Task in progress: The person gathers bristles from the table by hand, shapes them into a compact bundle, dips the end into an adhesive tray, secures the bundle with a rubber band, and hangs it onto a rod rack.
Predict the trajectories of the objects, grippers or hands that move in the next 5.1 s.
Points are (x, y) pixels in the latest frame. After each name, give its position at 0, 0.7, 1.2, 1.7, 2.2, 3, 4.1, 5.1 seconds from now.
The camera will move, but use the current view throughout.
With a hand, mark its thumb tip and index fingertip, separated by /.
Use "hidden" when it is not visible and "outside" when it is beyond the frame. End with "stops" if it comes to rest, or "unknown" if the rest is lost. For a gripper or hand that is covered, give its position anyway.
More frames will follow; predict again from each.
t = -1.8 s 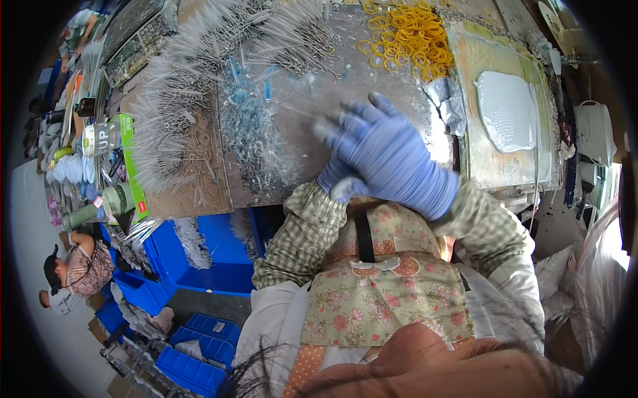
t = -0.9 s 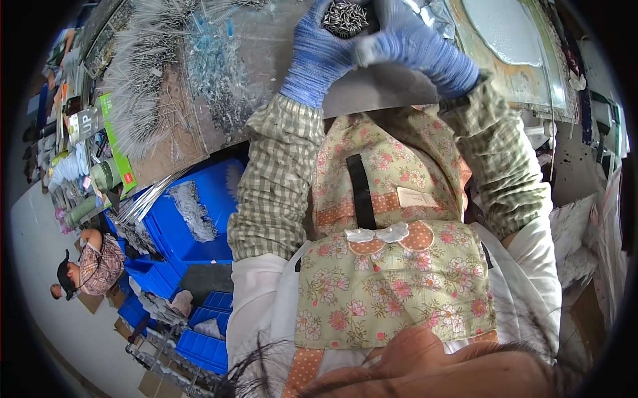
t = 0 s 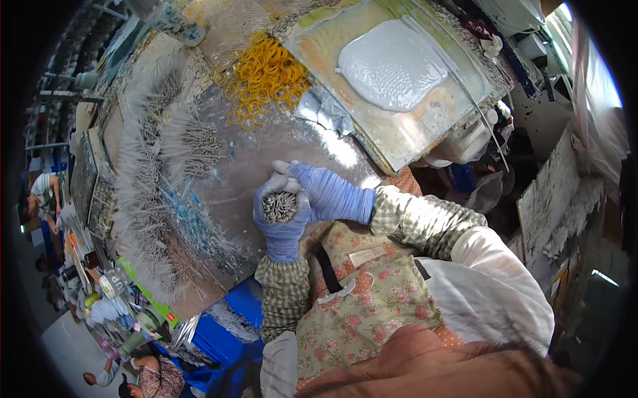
bundle of wire-stem bristles with white tips: (280, 206) (399, 55) (393, 62) (398, 62) (392, 61) (402, 61) (262, 171) (233, 205)
left hand: (306, 192)/(283, 181) (426, 62)/(415, 40) (419, 70)/(409, 47) (420, 68)/(410, 45) (417, 69)/(406, 46) (424, 68)/(415, 45) (290, 157)/(269, 145) (251, 192)/(231, 191)
right hand: (289, 203)/(274, 168) (409, 92)/(409, 64) (409, 100)/(409, 67) (415, 80)/(410, 65) (408, 86)/(408, 73) (428, 69)/(418, 65) (348, 114)/(338, 87) (252, 187)/(253, 185)

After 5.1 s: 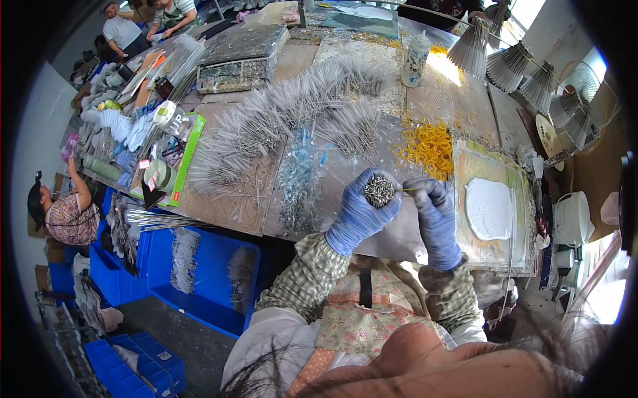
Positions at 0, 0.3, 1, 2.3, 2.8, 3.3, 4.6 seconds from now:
bundle of wire-stem bristles with white tips: (380, 190) (378, 191) (387, 192) (401, 169) (392, 216) (392, 213) (387, 204)
yellow rubber band: (407, 189) (403, 189) (407, 178) (420, 177) hidden hidden hidden
left hand: (399, 196)/(391, 183) (397, 196)/(387, 175) (399, 201)/(360, 136) (402, 202)/(391, 176) (387, 225)/(382, 204) (379, 217)/(384, 203) (386, 225)/(382, 200)
right hand: (418, 194)/(414, 193) (427, 190)/(421, 173) (444, 155)/(421, 148) (415, 189)/(423, 172) (383, 223)/(390, 205) (383, 219)/(385, 206) (377, 225)/(383, 207)

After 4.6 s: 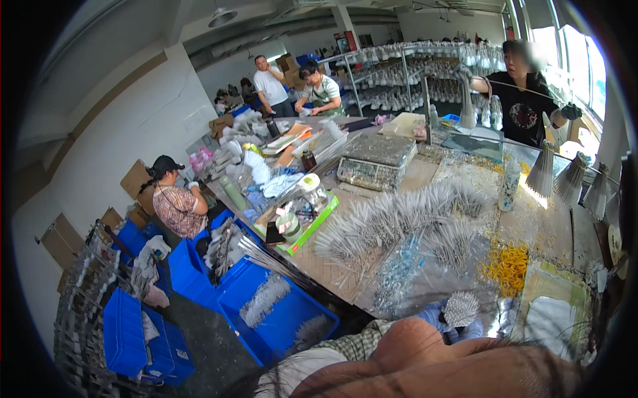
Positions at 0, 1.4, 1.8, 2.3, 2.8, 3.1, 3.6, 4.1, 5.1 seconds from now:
bundle of wire-stem bristles with white tips: (461, 309) (459, 320) (459, 321) (449, 252) (460, 239) (441, 162) (444, 155) stops
yellow rubber band: hidden hidden (455, 293) (437, 244) (439, 189) (438, 163) (441, 151) stops
left hand: (453, 327)/(458, 306) (444, 305)/(465, 303) (449, 306)/(466, 300) (446, 260)/(436, 229) (465, 253)/(466, 213) (456, 174)/(450, 156) (457, 159)/(452, 144) (459, 159)/(453, 149) (454, 155)/(449, 143)
right hand: (446, 324)/(456, 311) (452, 315)/(480, 291) (446, 320)/(478, 293) (484, 298)/(500, 279) (459, 248)/(468, 218) (472, 153)/(483, 126) (482, 157)/(484, 154) stops

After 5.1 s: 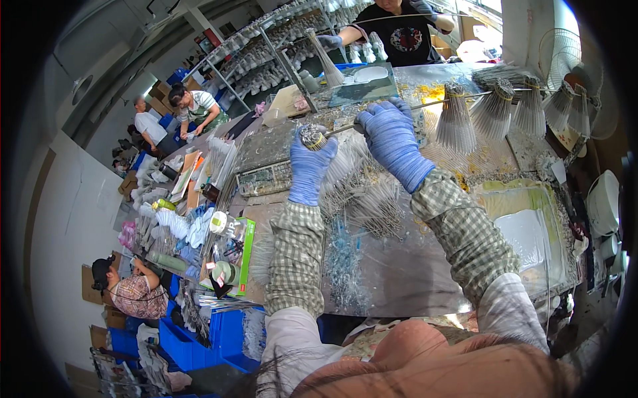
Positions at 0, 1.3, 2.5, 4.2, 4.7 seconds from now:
bundle of wire-stem bristles with white tips: (317, 142) (334, 146) (395, 127) (407, 130) (407, 130)
yellow rubber band: (315, 142) (332, 145) (394, 118) (401, 118) (401, 118)
bunch of gray wire-stem bristles: (378, 209) (378, 209) (378, 209) (380, 261) (377, 264)
left hand: (332, 138)/(321, 128) (353, 143)/(341, 132) (406, 121)/(379, 100) (361, 259)/(339, 242) (354, 236)/(349, 233)
right hand: (363, 126)/(361, 122) (365, 132)/(363, 131) (413, 256)/(411, 248) (392, 278)/(392, 254) (388, 279)/(386, 257)

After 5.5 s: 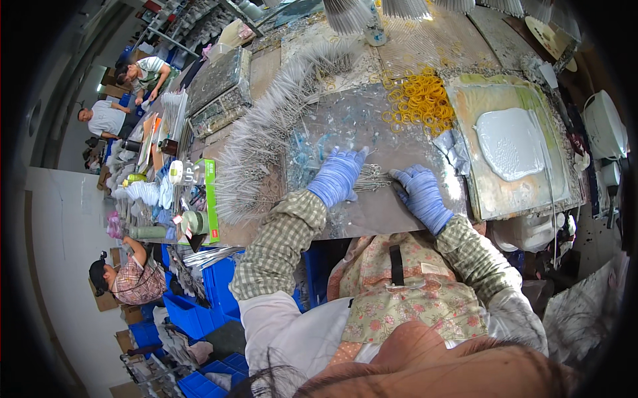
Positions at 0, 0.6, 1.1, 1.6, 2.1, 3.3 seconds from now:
bunch of gray wire-stem bristles: (365, 177) (354, 173) (366, 225) (379, 249) (375, 244) (369, 241)
left hand: (349, 200)/(364, 151) (340, 188)/(341, 168) (372, 227)/(385, 205) (376, 250)/(396, 227) (388, 248)/(399, 231) (383, 248)/(398, 226)
right hand: (397, 185)/(394, 174) (374, 175)/(375, 163) (373, 185)/(361, 172) (353, 220)/(361, 217) (376, 210)/(372, 197) (380, 207)/(378, 172)

